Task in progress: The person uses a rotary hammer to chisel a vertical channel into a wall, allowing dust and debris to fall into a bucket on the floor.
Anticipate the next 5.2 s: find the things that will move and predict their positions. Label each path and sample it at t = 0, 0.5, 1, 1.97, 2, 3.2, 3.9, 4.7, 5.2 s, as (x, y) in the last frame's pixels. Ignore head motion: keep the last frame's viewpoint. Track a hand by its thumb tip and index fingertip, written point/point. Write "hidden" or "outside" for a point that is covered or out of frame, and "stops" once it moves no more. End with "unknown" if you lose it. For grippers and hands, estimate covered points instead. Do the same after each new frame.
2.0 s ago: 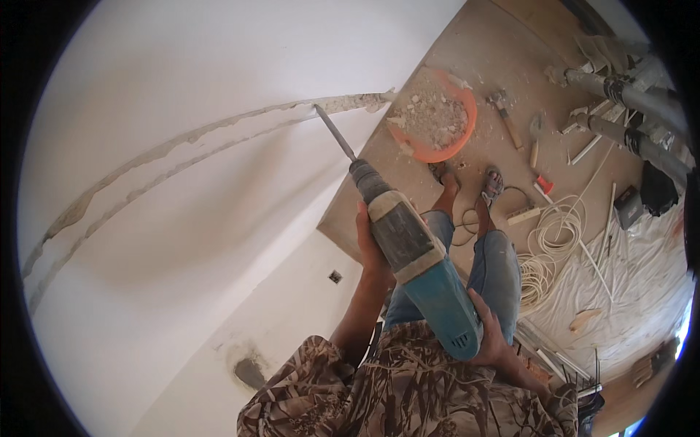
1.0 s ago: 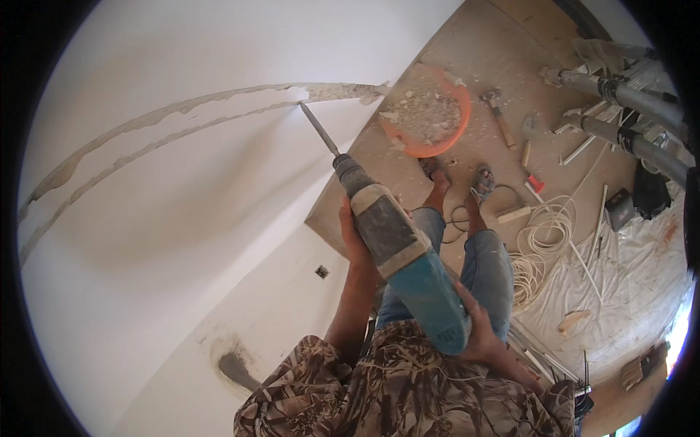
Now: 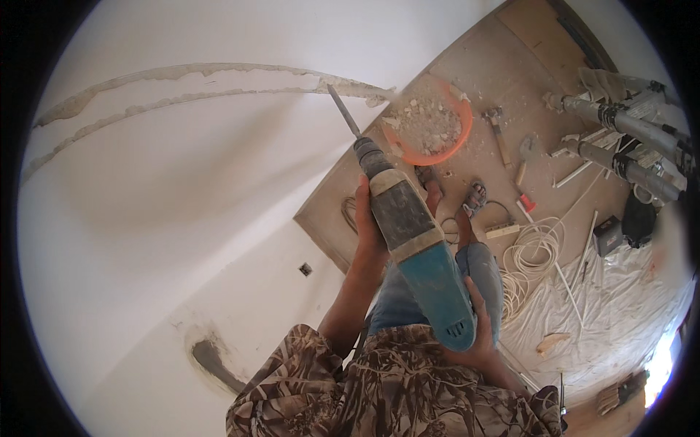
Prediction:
teal rotary hammer with chisel bit: (415, 240) (401, 218) (395, 217) (388, 216) (389, 216) (392, 239) (420, 233) (408, 227) (397, 253)
left hand: (355, 176)/(401, 179) (345, 158)/(392, 159) (342, 161)/(387, 161) (334, 161)/(378, 160) (334, 161)/(377, 161) (334, 171)/(377, 167) (363, 172)/(411, 175) (354, 170)/(396, 174) (332, 193)/(379, 187)
right hand: (433, 335)/(465, 273) (424, 324)/(460, 263) (417, 327)/(451, 261) (411, 330)/(445, 264) (412, 329)/(446, 261) (428, 333)/(446, 291) (432, 337)/(468, 274) (424, 332)/(457, 271) (416, 362)/(452, 297)

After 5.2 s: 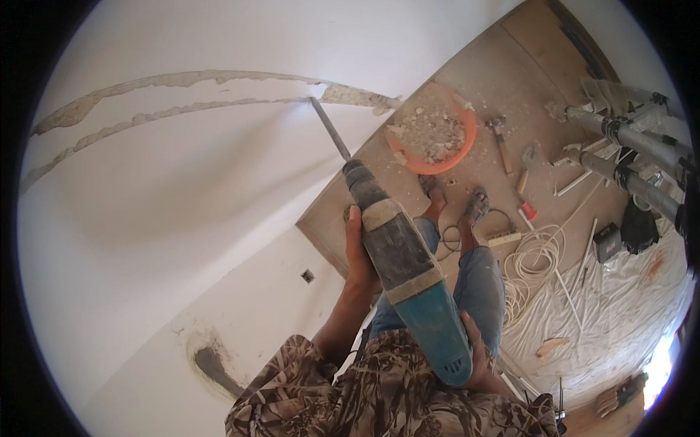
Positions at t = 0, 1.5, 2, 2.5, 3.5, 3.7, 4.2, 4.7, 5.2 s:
teal rotary hammer with chisel bit: (408, 271) (428, 235) (408, 214) (437, 245) (383, 195) (410, 230) (403, 236) (354, 168) (416, 225)
left hand: (343, 210)/(389, 204) (346, 160)/(396, 143) (336, 140)/(391, 133) (354, 168)/(410, 158) (305, 137)/(358, 116) (318, 150)/(377, 132) (316, 151)/(376, 136) (281, 111)/(338, 86) (326, 151)/(378, 137)
right hand: (425, 374)/(460, 312) (474, 363)/(504, 291) (454, 350)/(486, 266) (480, 366)/(509, 290) (456, 334)/(474, 240) (472, 357)/(498, 284) (458, 373)/(495, 295) (451, 356)/(468, 216) (475, 352)/(502, 273)

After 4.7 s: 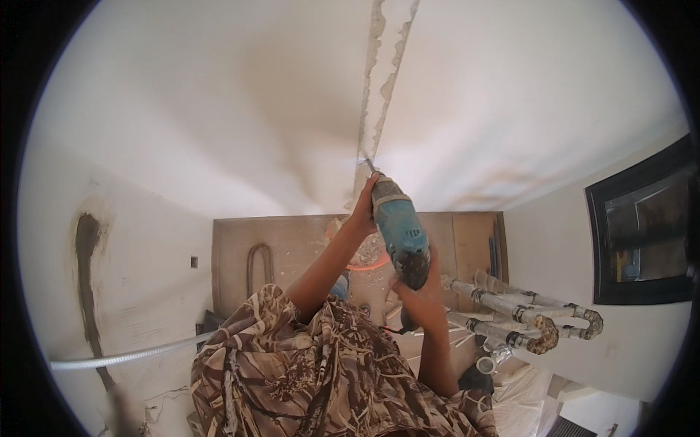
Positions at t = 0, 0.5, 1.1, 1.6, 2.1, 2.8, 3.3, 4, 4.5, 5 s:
teal rotary hammer with chisel bit: (395, 212) (385, 248) (387, 235) (387, 224) (391, 232) (401, 222) (387, 237) (393, 228) (392, 253) (384, 225)
left hand: (376, 173)/(395, 185) (372, 199)/(386, 212) (371, 188)/(386, 200) (371, 182)/(387, 194) (378, 185)/(393, 199) (380, 176)/(397, 189) (369, 190)/(385, 202) (374, 187)/(392, 200) (377, 207)/(390, 219) (367, 187)/(382, 198)
right hand: (398, 284)/(427, 237) (380, 323)/(409, 284) (388, 310)/(416, 266) (383, 291)/(413, 253) (383, 308)/(415, 269) (402, 299)/(428, 255) (387, 311)/(412, 269) (396, 306)/(422, 261) (391, 322)/(413, 293) (388, 292)/(410, 249)

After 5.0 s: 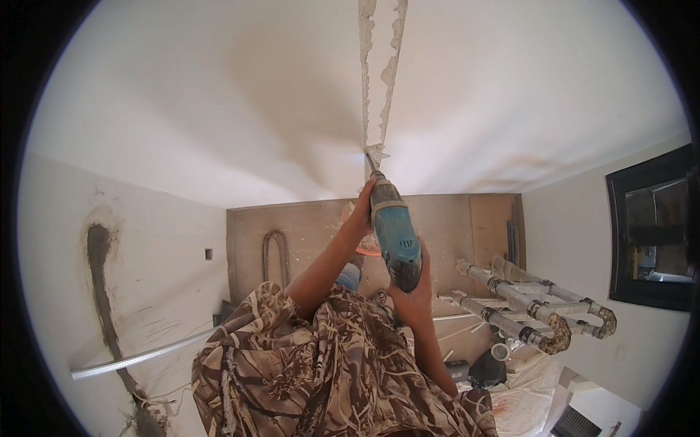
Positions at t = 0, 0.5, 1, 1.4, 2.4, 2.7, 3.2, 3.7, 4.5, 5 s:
teal rotary hammer with chisel bit: (392, 215) (408, 244) (397, 244) (398, 221) (396, 234) (395, 228) (402, 242) (411, 236) (393, 242) (397, 242)
left hand: (374, 176)/(391, 187) (389, 190)/(406, 205) (379, 189)/(398, 203) (380, 172)/(398, 185) (379, 179)/(396, 191) (379, 177)/(397, 190) (387, 185)/(405, 200) (388, 180)/(406, 192) (378, 185)/(397, 199) (381, 189)/(397, 202)
right hand: (394, 286)/(418, 241) (402, 327)/(432, 284) (394, 327)/(427, 284) (397, 300)/(425, 257) (396, 315)/(426, 270) (394, 311)/(422, 264) (391, 327)/(424, 285) (405, 318)/(434, 283) (390, 327)/(421, 283) (392, 324)/(423, 286)

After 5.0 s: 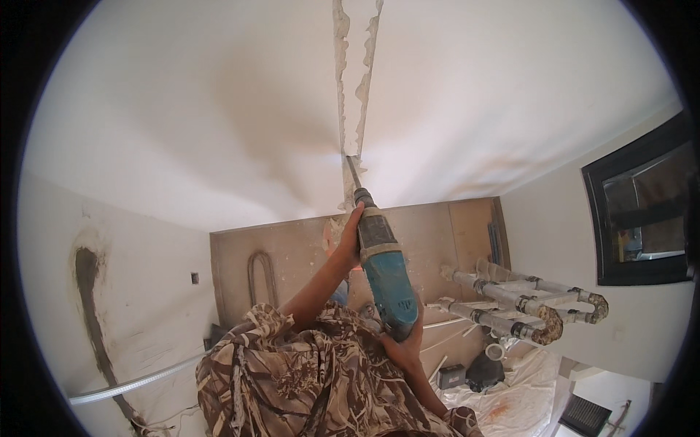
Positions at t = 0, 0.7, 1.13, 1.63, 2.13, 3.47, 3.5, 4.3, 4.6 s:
teal rotary hammer with chisel bit: (382, 255) (380, 266) (372, 262) (376, 250) (387, 258) (386, 248) (387, 250) (377, 238) (387, 256)
left hand: (361, 204)/(378, 215) (358, 210)/(377, 222) (351, 205)/(374, 217) (357, 197)/(375, 208) (367, 200)/(386, 212) (364, 197)/(383, 208) (365, 198)/(385, 209) (357, 186)/(377, 196) (366, 200)/(386, 211)
right hand: (384, 334)/(411, 294) (384, 348)/(408, 305) (370, 344)/(400, 300) (380, 332)/(406, 286) (386, 343)/(416, 300) (387, 336)/(416, 288) (388, 337)/(417, 290) (379, 321)/(408, 274) (386, 341)/(416, 298)

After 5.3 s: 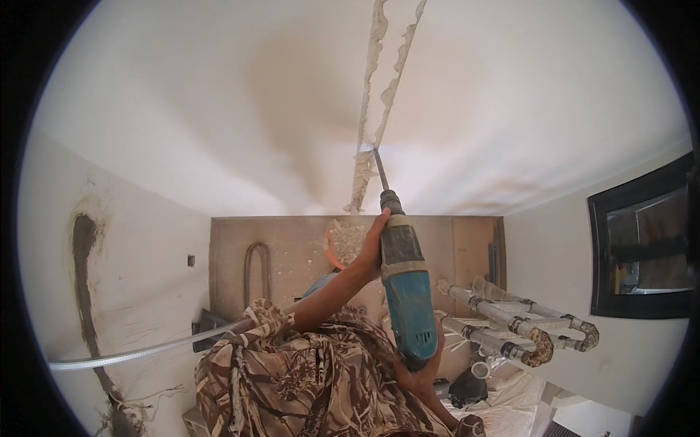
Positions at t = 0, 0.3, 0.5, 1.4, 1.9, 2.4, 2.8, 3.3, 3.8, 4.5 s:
teal rotary hammer with chisel bit: (405, 270) (404, 250) (398, 252) (397, 265) (389, 257) (388, 256) (394, 259) (416, 225) (399, 265) (417, 266)
left hand: (387, 209)/(404, 222) (387, 194)/(404, 208) (385, 196)/(402, 210) (382, 202)/(398, 217) (376, 200)/(393, 213) (374, 196)/(390, 209) (380, 199)/(395, 212) (385, 172)/(407, 179) (383, 206)/(400, 217) (388, 199)/(410, 211)
right hand: (397, 356)/(435, 317) (394, 341)/(431, 300) (387, 338)/(420, 298) (388, 350)/(422, 311) (382, 340)/(416, 299) (380, 338)/(413, 296) (385, 345)/(419, 303) (424, 308)/(454, 254) (384, 343)/(423, 313) (407, 355)/(455, 319)

